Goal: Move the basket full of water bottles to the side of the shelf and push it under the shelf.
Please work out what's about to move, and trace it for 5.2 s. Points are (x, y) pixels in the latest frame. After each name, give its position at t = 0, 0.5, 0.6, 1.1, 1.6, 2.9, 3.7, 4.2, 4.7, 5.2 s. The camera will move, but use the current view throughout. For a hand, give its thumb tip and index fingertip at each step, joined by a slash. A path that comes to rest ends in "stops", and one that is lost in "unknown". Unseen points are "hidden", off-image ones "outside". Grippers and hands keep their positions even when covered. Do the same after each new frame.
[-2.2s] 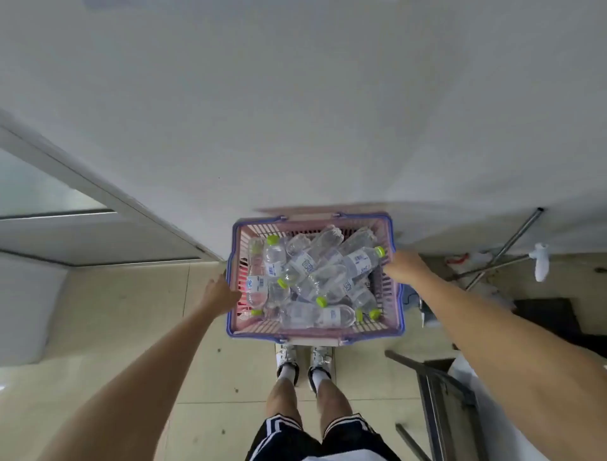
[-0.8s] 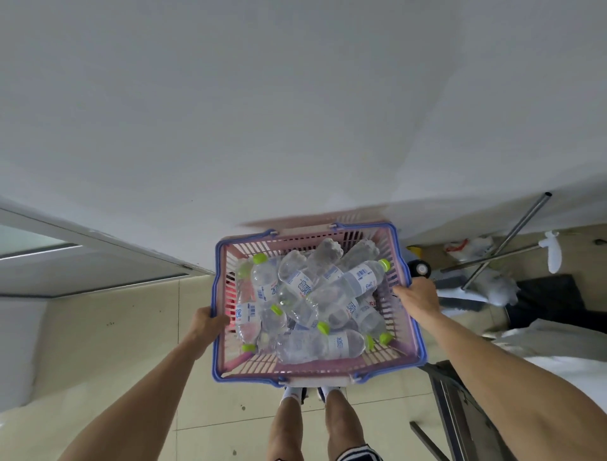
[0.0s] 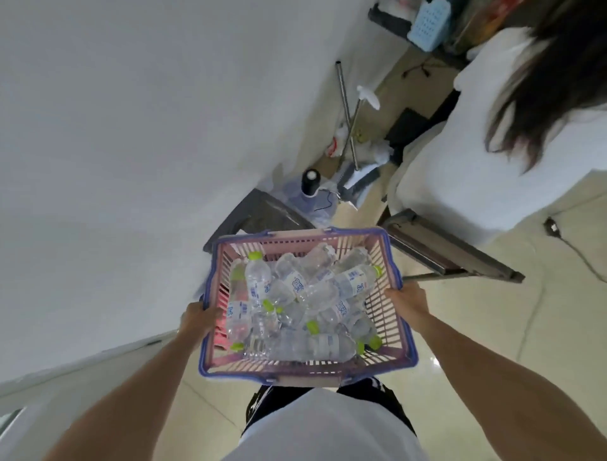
pink basket with blue rim: (305, 306) (398, 359) (427, 378) outside outside outside outside outside outside outside
left hand: (220, 316)/(216, 319) (329, 303)/(323, 301) (359, 310)/(357, 310) (522, 366)/(509, 353) outside outside outside outside outside outside
right hand: (386, 293)/(392, 300) (476, 424)/(476, 433) (500, 457)/outside outside outside outside outside outside outside outside

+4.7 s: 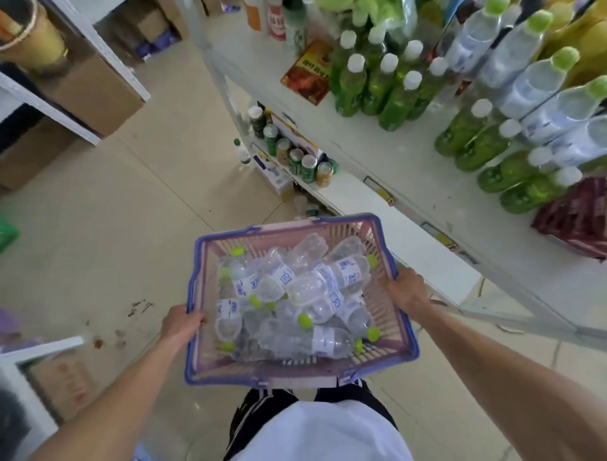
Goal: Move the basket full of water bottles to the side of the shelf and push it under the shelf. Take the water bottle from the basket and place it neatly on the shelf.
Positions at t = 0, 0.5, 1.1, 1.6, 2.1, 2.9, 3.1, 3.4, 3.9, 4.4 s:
pink basket with blue rim: (299, 302) (318, 308) (331, 320) (347, 299) (356, 288) (368, 278) stops
clear water bottle with lime cap: (245, 278) (245, 278) (245, 278) (245, 278) (245, 278) (245, 278) (245, 278) (245, 278) (245, 278) (357, 247)
clear water bottle with lime cap: (330, 278) (330, 278) (330, 278) (330, 278) (330, 278) (330, 278) (330, 278) (330, 278) (375, 301) (363, 296)
left hand: (205, 317)/(200, 321) (255, 278)/(255, 278) (290, 287)/(286, 287) (308, 267)/(307, 267) (320, 256)/(319, 259) (333, 246)/(330, 245) (336, 246)/(333, 249) (336, 241)/(333, 247) (338, 243)/(333, 236) (362, 259)/(352, 245)
right hand: (382, 277)/(392, 291) (381, 338)/(383, 347) (373, 352)/(372, 361) (382, 330)/(381, 336) (393, 320)/(392, 324) (407, 303)/(408, 304) (408, 302)/(408, 303) (405, 301)/(410, 303) (380, 286)/(395, 274) (381, 290)/(386, 284)

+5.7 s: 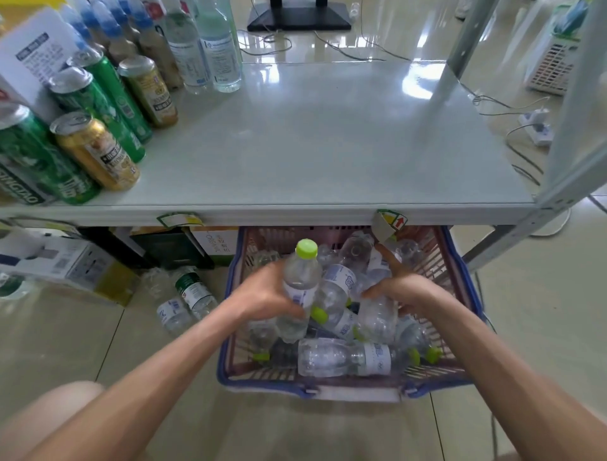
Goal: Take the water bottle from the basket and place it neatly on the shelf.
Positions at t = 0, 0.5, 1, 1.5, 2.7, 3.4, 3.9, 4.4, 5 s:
clear water bottle with lime cap: (299, 290) (287, 298) (273, 187) (255, 83) (259, 58) (250, 61) stops
clear water bottle with lime cap: (379, 299) (392, 241) (415, 131) (326, 84) (297, 56) stops
clear water bottle with lime cap: (341, 276) (341, 276) (341, 276) (341, 276) (341, 276) (341, 276) (337, 274) (350, 275) (327, 251)
clear water bottle with lime cap: (410, 335) (410, 335) (410, 335) (410, 335) (410, 335) (410, 335) (410, 335) (389, 325) (375, 287)
left hand: (305, 317)/(306, 286) (291, 325)/(308, 283) (279, 222)/(283, 183) (283, 108)/(257, 77) (277, 96)/(254, 58) (275, 172)/(261, 146) (294, 283)/(340, 258) (340, 294)/(368, 262) (336, 240)/(327, 226)

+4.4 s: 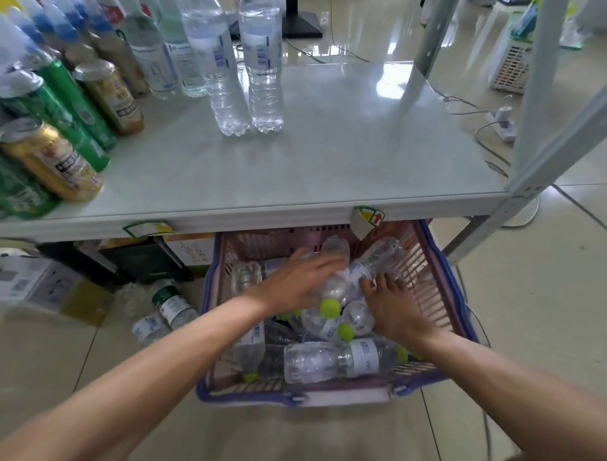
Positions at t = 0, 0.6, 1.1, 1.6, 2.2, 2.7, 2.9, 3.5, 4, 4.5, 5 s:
clear water bottle with lime cap: (332, 276) (305, 250) (277, 175) (312, 76) (317, 72) (317, 61) (316, 60) (305, 57) (303, 56) stops
clear water bottle with lime cap: (375, 323) (354, 281) (370, 170) (397, 48) (366, 54) (361, 52) (354, 51) (345, 53) (343, 54) (349, 44) (349, 44)
clear water bottle with lime cap: (372, 266) (372, 266) (372, 266) (372, 266) (372, 266) (372, 266) (372, 266) (372, 266) (372, 266) (372, 266) (360, 277)
left hand: (323, 296)/(349, 261) (313, 239)/(304, 226) (285, 151)/(286, 161) (341, 71)/(306, 57) (338, 104)/(308, 91) (337, 105)/(304, 112) (332, 106)/(305, 115) (302, 139)/(292, 137) (308, 123)/(283, 130) (301, 259)/(292, 266) (339, 311)/(328, 319)
right hand: (381, 328)/(374, 290) (352, 307)/(345, 274) (386, 194)/(378, 186) (377, 83)/(397, 68) (340, 77)/(365, 65) (338, 99)/(352, 86) (336, 95)/(348, 80) (319, 96)/(345, 84) (319, 103)/(346, 85) (363, 200)/(364, 198) (370, 287)/(362, 259)

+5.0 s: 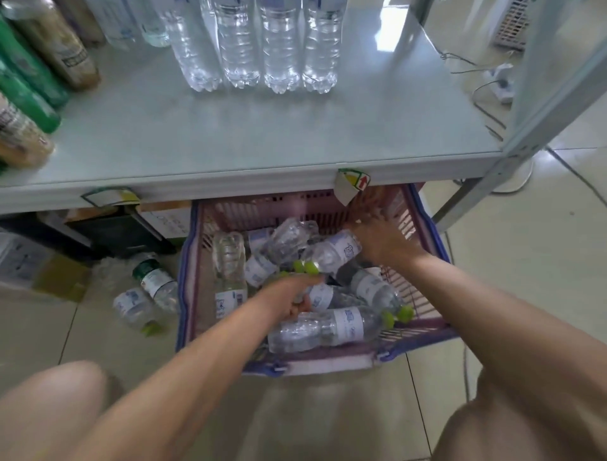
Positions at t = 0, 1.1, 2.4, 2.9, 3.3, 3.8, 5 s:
clear water bottle with lime cap: (322, 298) (289, 217) outside outside outside (370, 32) (370, 32)
clear water bottle with lime cap: (346, 245) (349, 213) (437, 3) outside outside outside outside
clear water bottle with lime cap: (373, 288) (373, 288) (373, 288) (373, 288) (373, 288) (373, 288) (354, 279)
left hand: (325, 280)/(314, 288) (304, 219)/(284, 179) outside outside (389, 7)/outside (358, 124)/(350, 128) (285, 266)/(276, 240)
right hand: (357, 256)/(349, 228) (350, 243)/(341, 220) (401, 40)/(419, 23) (397, 39)/(408, 22) (392, 51)/(412, 22) (395, 88)/(418, 80) (377, 281)/(339, 274)

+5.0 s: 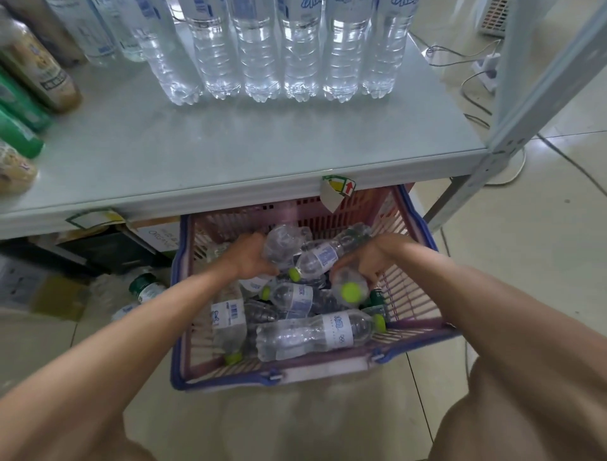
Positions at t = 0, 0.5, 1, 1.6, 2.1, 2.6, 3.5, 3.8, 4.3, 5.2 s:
clear water bottle with lime cap: (273, 257) (269, 264) (247, 305) (191, 310) (143, 147) (103, 47) (123, 35) (123, 31) (114, 42) (114, 42)
clear water bottle with lime cap: (349, 283) (330, 291) (330, 288) (293, 253) (218, 112) (186, 20) (186, 29) (183, 24) (177, 34) (177, 34)
clear water bottle with lime cap: (318, 334) (318, 334) (318, 334) (318, 334) (318, 334) (318, 334) (318, 334) (318, 334) (318, 334) (282, 230)
clear water bottle with lime cap: (228, 309) (228, 309) (228, 309) (228, 309) (228, 309) (228, 309) (228, 309) (228, 309) (228, 309) (259, 281)
left hand: (279, 274)/(269, 248) (275, 291)/(275, 239) (278, 284)/(258, 283) (224, 302)/(214, 311) (163, 195)/(180, 171) (160, 105)/(145, 77) (172, 81)/(143, 59) (180, 79)/(145, 66) (220, 274)/(245, 264) (248, 281)/(269, 267)
right hand: (372, 284)/(334, 278) (352, 310)/(324, 285) (347, 306)/(322, 277) (286, 270)/(290, 260) (203, 127)/(241, 153) (166, 45)/(210, 53) (176, 89)/(217, 75) (184, 90)/(225, 68) (296, 275)/(296, 276) (285, 246)/(259, 226)

